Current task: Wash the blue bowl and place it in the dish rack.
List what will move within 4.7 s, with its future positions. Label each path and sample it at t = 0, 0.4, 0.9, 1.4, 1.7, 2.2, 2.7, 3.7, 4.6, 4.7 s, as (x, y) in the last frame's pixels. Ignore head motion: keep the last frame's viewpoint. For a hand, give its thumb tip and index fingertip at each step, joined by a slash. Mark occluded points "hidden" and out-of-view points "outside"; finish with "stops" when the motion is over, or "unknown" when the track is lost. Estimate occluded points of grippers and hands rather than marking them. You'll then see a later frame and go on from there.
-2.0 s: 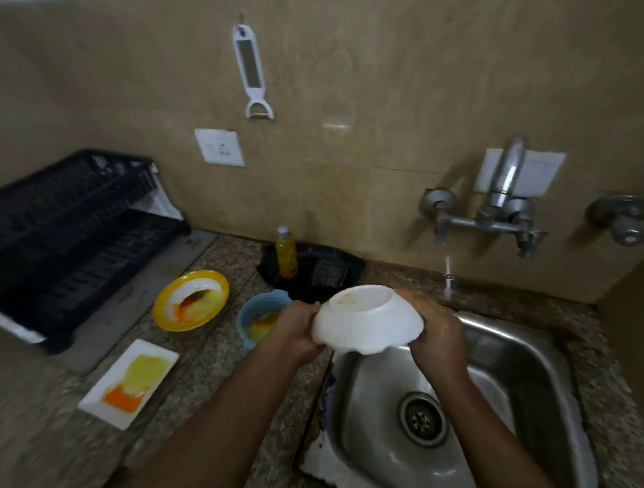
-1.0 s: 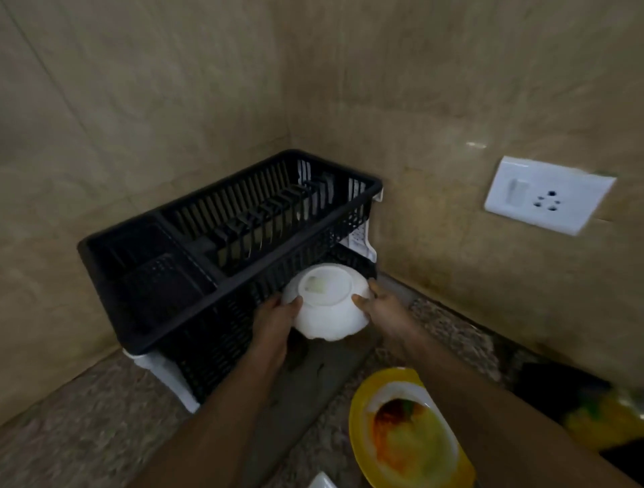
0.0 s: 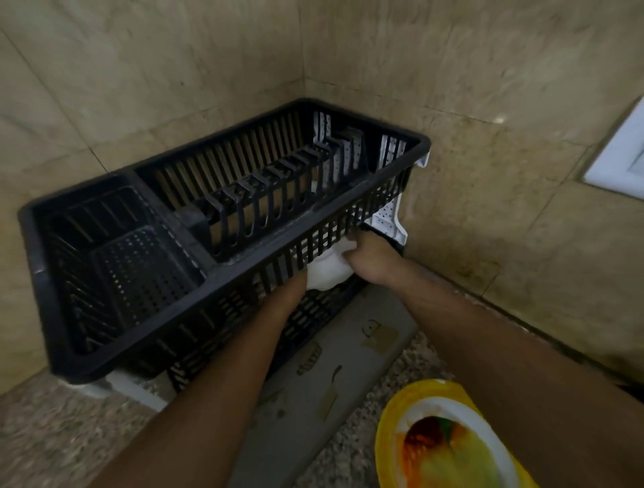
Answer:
left hand: (310, 265)/(304, 269) (383, 391)/(378, 372) outside outside outside unknown
right hand: (348, 249)/(345, 244) (445, 355)/(434, 349) outside outside unknown

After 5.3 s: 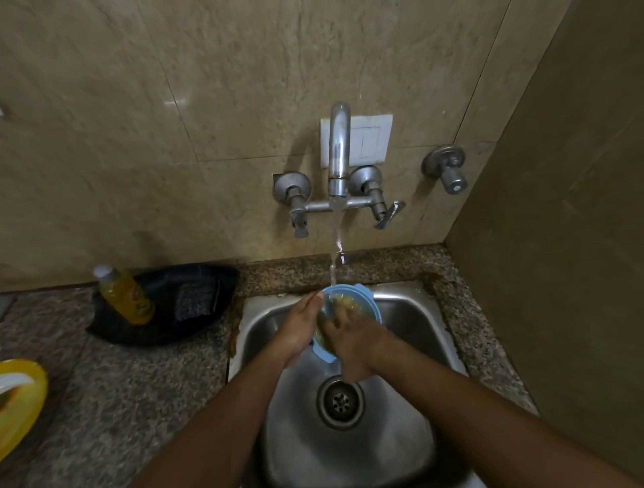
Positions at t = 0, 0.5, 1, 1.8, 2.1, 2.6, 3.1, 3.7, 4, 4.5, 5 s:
blue plastic bowl: (345, 317) (330, 316) (313, 316) (346, 309) (339, 308) (340, 289) (350, 294) (340, 294) (334, 299) (343, 294) (334, 301)
left hand: (321, 292)/(333, 294) (312, 290)/(321, 283) (313, 334)/(315, 302) (319, 288)/(325, 291) (317, 284)/(324, 283) (318, 268)/(324, 264) (332, 268)/(340, 275) (315, 273)/(320, 274) (317, 264)/(322, 267) (326, 264)/(334, 273) (314, 273)/(322, 280)
right hand: (337, 370)/(316, 309) (347, 364)/(330, 343) (357, 349)/(348, 345) (311, 331)/(315, 305) (346, 345)/(334, 302) (359, 328)/(350, 323) (328, 345)/(315, 316) (349, 337)/(339, 330) (367, 332)/(364, 332) (330, 347)/(319, 323) (348, 341)/(332, 326)

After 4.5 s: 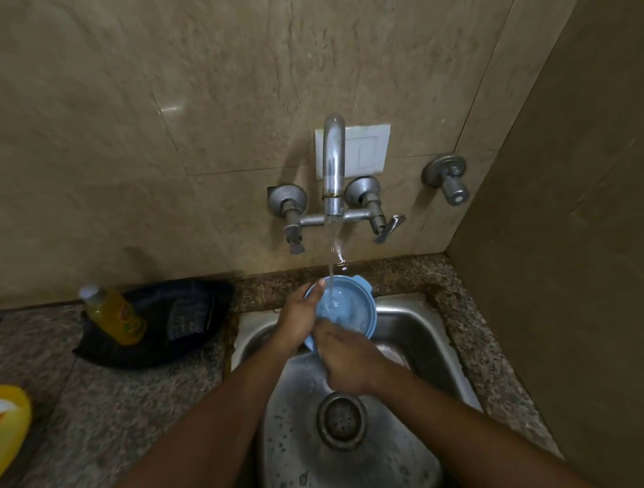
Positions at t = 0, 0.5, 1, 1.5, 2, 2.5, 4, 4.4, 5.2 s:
blue plastic bowl: (342, 311) (332, 318) (345, 330) (343, 332) (340, 324) (343, 323) (322, 314) (320, 335) (320, 322)
left hand: (324, 279)/(332, 288) (311, 289)/(320, 295) (323, 298)/(335, 310) (318, 304)/(329, 312) (319, 295)/(329, 305) (323, 298)/(331, 302) (320, 313)/(305, 283) (319, 355)/(307, 306) (301, 291)/(310, 301)
right hand: (328, 368)/(317, 342) (347, 361)/(331, 345) (319, 322)/(311, 333) (318, 340)/(318, 322) (314, 345)/(307, 336) (331, 353)/(327, 345) (379, 351)/(362, 340) (373, 372)/(360, 366) (343, 346)/(338, 332)

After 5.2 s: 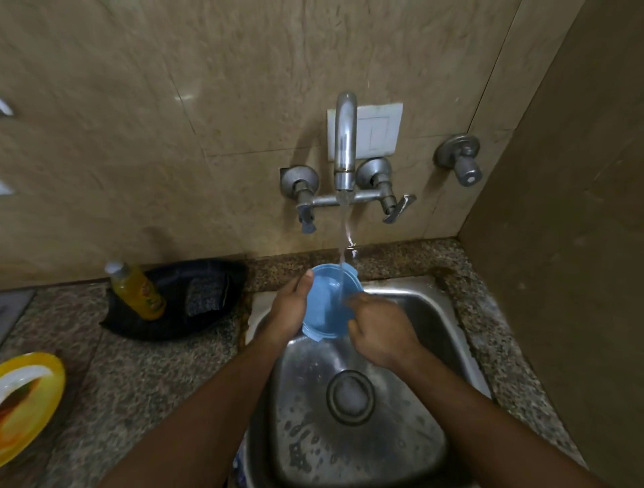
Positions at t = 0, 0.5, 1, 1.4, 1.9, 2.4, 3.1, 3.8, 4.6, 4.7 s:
blue plastic bowl: (331, 301) (342, 291) (343, 270) (337, 287) (341, 287) (334, 275) (330, 297) (339, 310) (334, 301) (332, 307)
left hand: (312, 270)/(321, 281) (324, 262)/(336, 266) (334, 266)/(319, 256) (318, 275)/(322, 274) (322, 276)/(331, 272) (321, 264)/(314, 258) (316, 275)/(321, 273) (329, 289)/(338, 292) (321, 321)/(321, 274) (310, 327)/(316, 282)
right hand: (352, 323)/(348, 310) (362, 337)/(345, 320) (326, 299)/(320, 289) (337, 324)/(322, 309) (327, 336)/(311, 309) (333, 321)/(321, 307) (347, 351)/(329, 325) (338, 359)/(309, 305) (369, 311)/(358, 314) (366, 312)/(351, 315)

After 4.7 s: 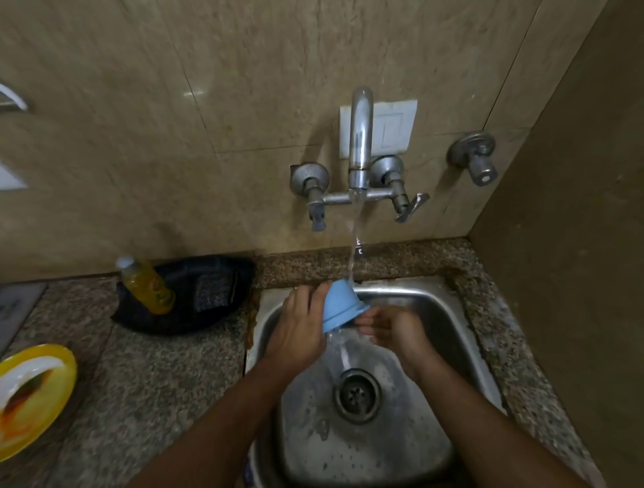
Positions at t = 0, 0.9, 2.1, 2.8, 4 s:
blue plastic bowl: (341, 306) (350, 298) (339, 289) (346, 302) (339, 290)
left hand: (318, 325)/(325, 281) (311, 277)/(331, 285) (313, 261)/(324, 278) (338, 254)/(331, 278) (315, 255)/(323, 278)
right hand: (375, 312)/(360, 315) (382, 293)/(380, 283) (353, 284)/(353, 266) (355, 261)/(347, 270) (350, 291)/(346, 262)

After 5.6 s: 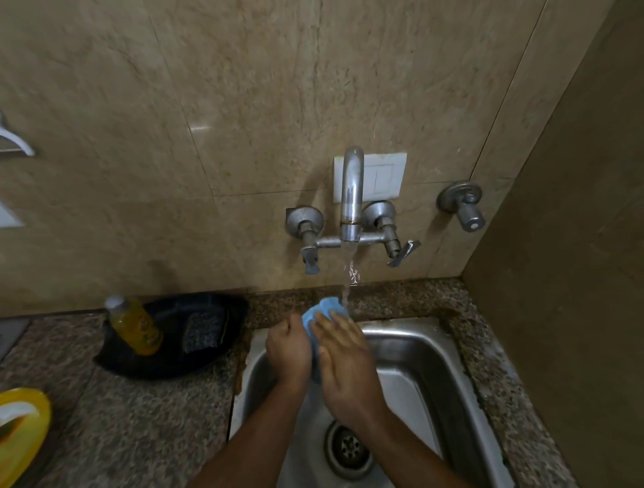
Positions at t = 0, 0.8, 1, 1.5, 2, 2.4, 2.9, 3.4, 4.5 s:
blue plastic bowl: (322, 322) (326, 344) (322, 341) (333, 332) (326, 323) (325, 327) (330, 346) (338, 332) (349, 338)
left hand: (293, 313)/(311, 330) (304, 335)/(319, 331) unknown
right hand: (326, 343)/(316, 315) (338, 305)/(323, 297) (342, 342)/(345, 307) (358, 303)/(348, 301) (334, 323)/(322, 299) (333, 364)/(339, 317) (327, 357)/(331, 311) (322, 366)/(323, 319) (369, 341)/(357, 332)

